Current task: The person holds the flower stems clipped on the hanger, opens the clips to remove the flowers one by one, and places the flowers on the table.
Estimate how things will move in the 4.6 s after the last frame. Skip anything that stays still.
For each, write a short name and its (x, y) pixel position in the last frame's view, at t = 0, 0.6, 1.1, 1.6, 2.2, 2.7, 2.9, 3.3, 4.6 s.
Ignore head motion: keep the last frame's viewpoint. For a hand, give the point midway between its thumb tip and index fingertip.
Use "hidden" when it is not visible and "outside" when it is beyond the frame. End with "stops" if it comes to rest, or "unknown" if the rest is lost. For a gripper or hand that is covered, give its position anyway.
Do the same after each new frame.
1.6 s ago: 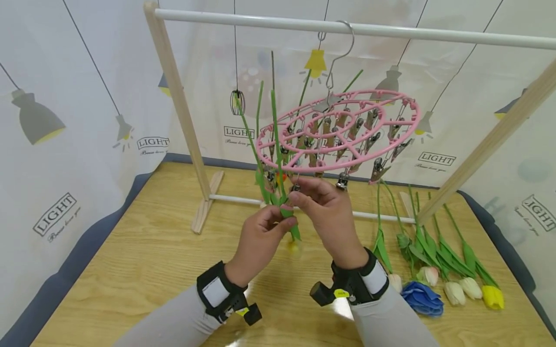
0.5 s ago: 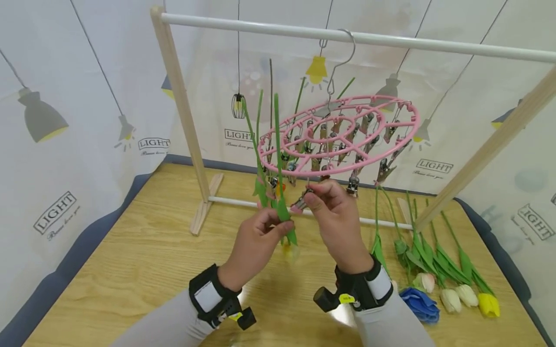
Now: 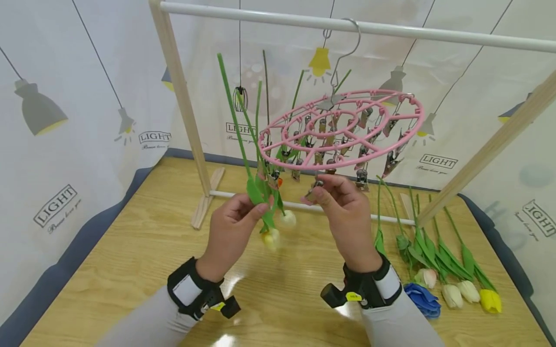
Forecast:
pale yellow tulip: (253, 188) (192, 167) (179, 178) (172, 199) (169, 212) (168, 218) stops
white tulip: (263, 179) (263, 179) (263, 179) (263, 179) (263, 179) (263, 179) (263, 179) (263, 179) (273, 189)
left hand: (267, 204) (212, 182) (193, 190) (179, 209) (172, 225) (189, 202) (220, 194) (251, 196) (284, 210)

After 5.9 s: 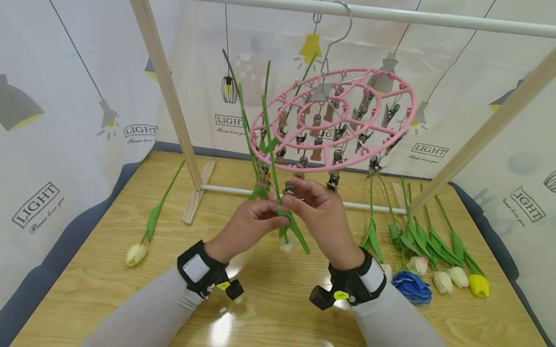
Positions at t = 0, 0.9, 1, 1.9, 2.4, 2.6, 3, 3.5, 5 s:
white tulip: (277, 191) (284, 194) (284, 194) (270, 198) (257, 198) (245, 198) (213, 182) (176, 163) (171, 211)
left hand: (288, 215) (291, 218) (290, 219) (279, 225) (271, 215) (255, 207) (225, 188) (187, 172) (176, 212)

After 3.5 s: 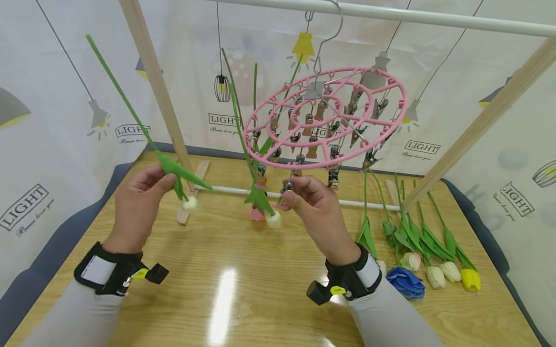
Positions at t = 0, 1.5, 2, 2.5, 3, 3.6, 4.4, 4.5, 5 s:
white tulip: (168, 164) (165, 212) stops
left hand: (180, 172) (170, 213) (170, 210) (207, 187) (248, 186) (272, 195) (269, 199) (268, 201) (272, 208)

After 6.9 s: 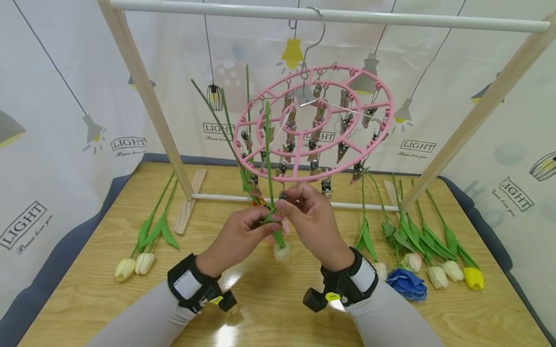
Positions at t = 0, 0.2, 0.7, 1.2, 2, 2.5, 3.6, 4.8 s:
white tulip: (272, 204) (272, 204) (259, 204) (250, 205) (191, 192) (161, 192) (177, 220) (176, 221)
left hand: (280, 222) (280, 222) (273, 224) (261, 219) (204, 196) (169, 195) (182, 213) (233, 193)

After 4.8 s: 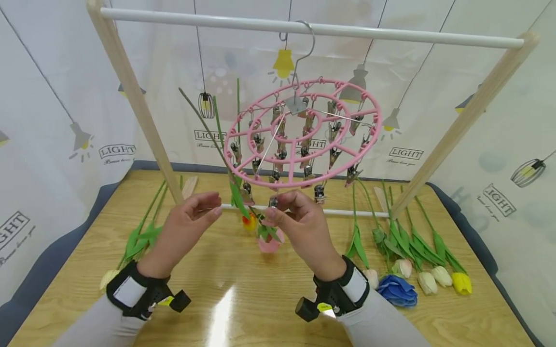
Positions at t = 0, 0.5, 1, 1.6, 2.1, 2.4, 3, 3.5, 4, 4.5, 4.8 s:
pink rose: (237, 183) (236, 179) (237, 181) (238, 187) (243, 191) (253, 194) (264, 194) (265, 197) (262, 198) (255, 197) (245, 195)
left hand: (223, 201) (255, 206) (257, 210) (260, 216) (264, 221) (269, 225) (272, 230) (273, 231) (272, 232) (270, 229) (260, 223)
right hand: (272, 208) (272, 206) (273, 205) (280, 199) (261, 214) (261, 206) (271, 209) (274, 211) (282, 206) (285, 198) (284, 197)

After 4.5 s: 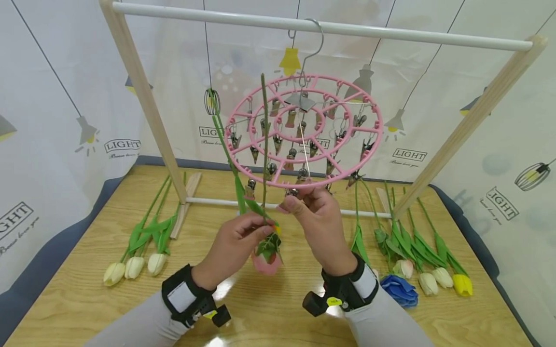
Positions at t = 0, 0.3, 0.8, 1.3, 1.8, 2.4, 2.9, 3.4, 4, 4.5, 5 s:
pink rose: (264, 193) (256, 191) (226, 183) (192, 180) (181, 194) (181, 215) (181, 219) (183, 231) stops
left hand: (274, 226) (264, 221) (234, 207) (203, 201) (188, 209) (187, 225) (187, 225) (206, 194) (250, 202) (255, 209) (254, 211)

